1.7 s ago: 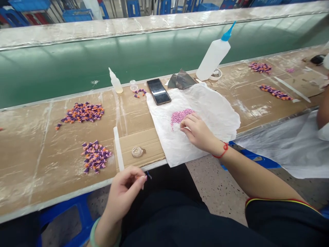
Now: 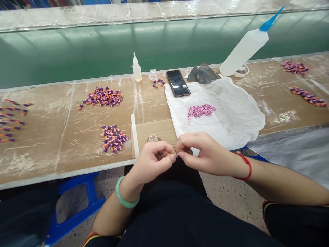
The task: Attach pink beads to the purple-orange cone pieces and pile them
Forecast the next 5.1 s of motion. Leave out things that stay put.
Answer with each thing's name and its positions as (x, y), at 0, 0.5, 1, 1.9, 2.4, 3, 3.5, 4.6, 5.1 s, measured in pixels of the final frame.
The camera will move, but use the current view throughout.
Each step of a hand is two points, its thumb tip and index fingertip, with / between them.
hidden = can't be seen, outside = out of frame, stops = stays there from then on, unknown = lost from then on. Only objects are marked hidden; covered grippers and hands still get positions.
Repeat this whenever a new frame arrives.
purple-orange cone piece: (169, 155) (160, 155) (143, 153) (137, 149) (140, 158) (148, 160) (149, 159) (120, 140) hidden
small pink bead: (177, 154) (170, 156) (158, 134) (149, 138) (148, 157) (153, 158) (152, 159) hidden hidden
left hand: (177, 158)/(173, 161) (174, 158)/(165, 161) (146, 150)/(143, 155) (139, 149)/(139, 151) (139, 161)/(139, 161) (148, 163)/(145, 162) (151, 163)/(148, 162) (122, 141)/(124, 142) (102, 107)/(103, 105)
right hand: (182, 154)/(187, 159) (175, 155)/(178, 161) (164, 138)/(168, 139) (150, 139)/(156, 141) (149, 158)/(153, 162) (155, 160)/(158, 165) (157, 159)/(158, 168) (183, 130)/(179, 133) (188, 126)/(185, 131)

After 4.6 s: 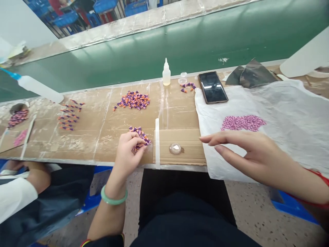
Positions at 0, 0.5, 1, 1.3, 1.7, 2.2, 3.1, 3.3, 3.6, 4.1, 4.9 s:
purple-orange cone piece: hidden hidden (133, 111) (140, 117) (138, 141) (153, 160) (204, 183) (202, 182) (198, 180) (194, 173) hidden
small pink bead: hidden hidden hidden hidden hidden hidden (209, 157) (207, 160) (204, 167) (195, 163) (194, 173)
left hand: (145, 145)/(147, 146) (131, 108)/(132, 107) (136, 113)/(134, 111) (145, 121)/(140, 119) (147, 147)/(140, 142) (153, 156)/(149, 161) (207, 171)/(210, 158) (207, 171)/(208, 162) (204, 168)/(203, 169) (197, 164)/(194, 168) (195, 175)/(190, 177)
right hand: (214, 147)/(209, 150) (221, 143)/(217, 147) (234, 140)/(225, 143) (254, 136)/(243, 138) (246, 134)/(240, 136) (224, 136)/(226, 140) (210, 156)/(214, 163) (208, 159)/(210, 164) (208, 164)/(204, 172) (196, 165)/(197, 168) (199, 171)/(202, 180)

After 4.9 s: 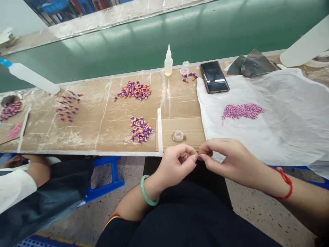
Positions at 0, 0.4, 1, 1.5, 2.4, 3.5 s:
small pink bead: (198, 156) (191, 149) (187, 139) (183, 130) (180, 130) (177, 144)
left hand: (199, 158)/(195, 161) (190, 153)/(187, 156) (182, 149)/(176, 153) (172, 147)/(171, 149) (171, 145)/(169, 146) (174, 148)/(171, 148)
right hand: (204, 154)/(206, 161) (195, 149)/(198, 156) (190, 137)/(194, 145) (187, 130)/(192, 133) (182, 130)/(188, 135) (174, 144)/(182, 148)

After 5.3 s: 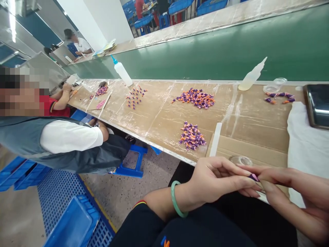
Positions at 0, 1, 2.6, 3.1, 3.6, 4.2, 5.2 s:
purple-orange cone piece: (253, 178) (203, 151) hidden hidden hidden hidden hidden
purple-orange cone piece: (174, 100) (174, 100) hidden (182, 112) (191, 132) (208, 168) (286, 204)
left hand: (262, 185)/(250, 181) (209, 154)/(200, 151) (175, 98)/(172, 96) (189, 112)/(180, 112) unknown
right hand: (257, 186)/(247, 178) (295, 185)/(280, 177) unknown

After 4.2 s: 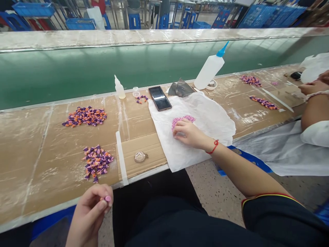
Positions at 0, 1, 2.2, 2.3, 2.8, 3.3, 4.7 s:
purple-orange cone piece: (107, 199) (149, 191) (159, 188) (159, 188) (160, 185) (175, 180) (160, 192)
small pink bead: hidden hidden hidden hidden (176, 139) (171, 155) (165, 169)
left hand: (105, 195)/(105, 201) (151, 181)/(151, 186) (159, 180)/(158, 184) (159, 180)/(158, 184) (163, 175)/(162, 174) (174, 169)/(173, 154) (167, 172)/(163, 177)
right hand: (176, 135)/(176, 138) (176, 134)/(177, 137) (178, 136)/(179, 138) (177, 136)/(179, 139) (176, 140)/(179, 143) (172, 153)/(174, 157) (167, 166)/(167, 171)

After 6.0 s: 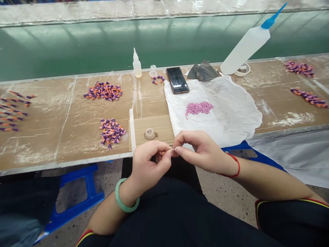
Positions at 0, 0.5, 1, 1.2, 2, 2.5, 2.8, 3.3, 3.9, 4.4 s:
purple-orange cone piece: hidden hidden (146, 149) (145, 149) (139, 144) (144, 148) (146, 149) (148, 149) (148, 149) (144, 156)
small pink bead: (174, 150) (166, 147) (152, 131) (149, 128) (148, 134) (150, 145) (151, 147) (153, 148) (150, 148) (146, 156)
left hand: (169, 150)/(172, 158) (161, 147)/(164, 154) (147, 150)/(146, 151) (146, 150)/(145, 150) (142, 146)/(140, 145) (146, 151)/(143, 148) (148, 152)/(145, 148) (151, 153)/(147, 149) (149, 154)/(146, 152) (145, 157)/(142, 158)
right hand: (176, 148)/(177, 153) (169, 148)/(171, 152) (159, 132)/(161, 132) (157, 130)/(158, 131) (148, 136)/(155, 137) (149, 148)/(158, 148) (153, 147)/(158, 150) (155, 148)/(158, 153) (155, 147)/(158, 155) (160, 147)/(156, 159)

